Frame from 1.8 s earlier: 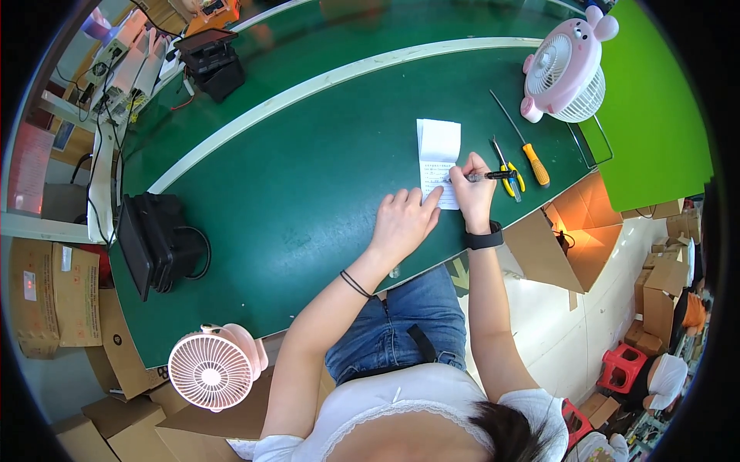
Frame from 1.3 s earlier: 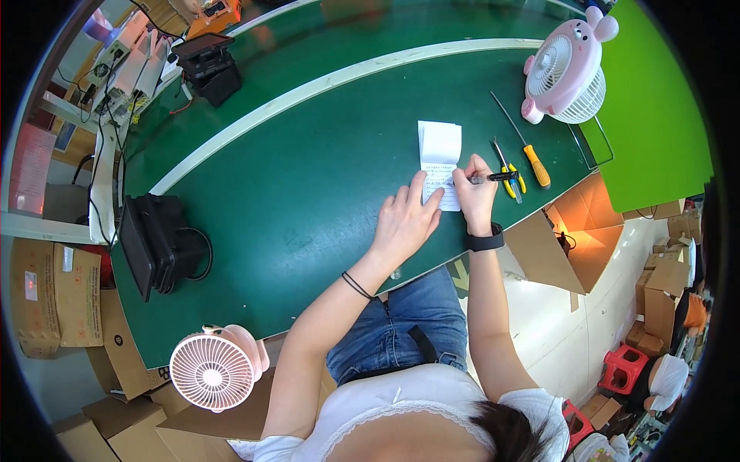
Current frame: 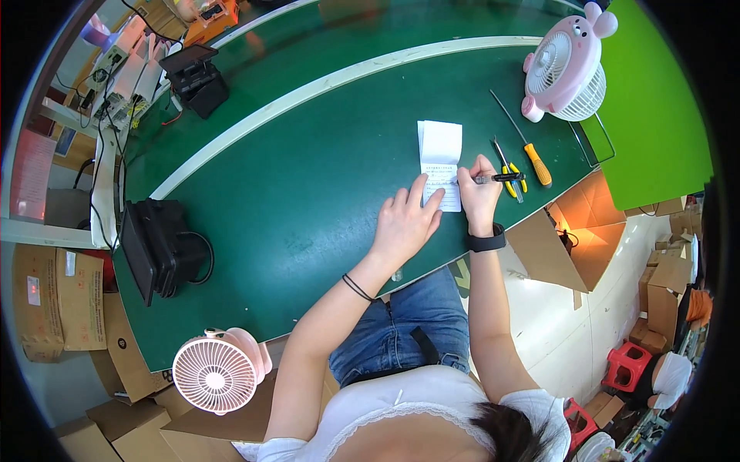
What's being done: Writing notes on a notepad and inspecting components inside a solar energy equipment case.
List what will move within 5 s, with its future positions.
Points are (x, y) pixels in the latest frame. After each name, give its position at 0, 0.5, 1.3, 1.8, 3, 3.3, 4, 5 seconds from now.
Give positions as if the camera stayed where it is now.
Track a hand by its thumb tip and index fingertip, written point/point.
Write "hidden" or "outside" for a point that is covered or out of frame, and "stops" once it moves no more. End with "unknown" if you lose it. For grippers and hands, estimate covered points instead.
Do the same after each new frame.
black pen: (491, 178) (508, 192) (485, 204) (485, 198) (489, 175) (483, 183) (477, 184) (475, 183)
black case with solar panel and red wire: (195, 81) (195, 81) (181, 92) (203, 96) (258, 149) stops
left hand: (435, 211)/(438, 192) (437, 212)/(442, 187) (201, 123)/(180, 114) (214, 123)/(199, 118) (452, 226)/(453, 202) (447, 225)/(448, 199) (444, 226)/(439, 200) (444, 226)/(438, 201)
right hand: (462, 168)/(473, 177) (487, 160)/(493, 181) (478, 184)/(483, 182) (476, 176)/(482, 174) (462, 153)/(470, 160) (456, 160)/(466, 164) (444, 172)/(456, 183) (443, 175)/(455, 182)

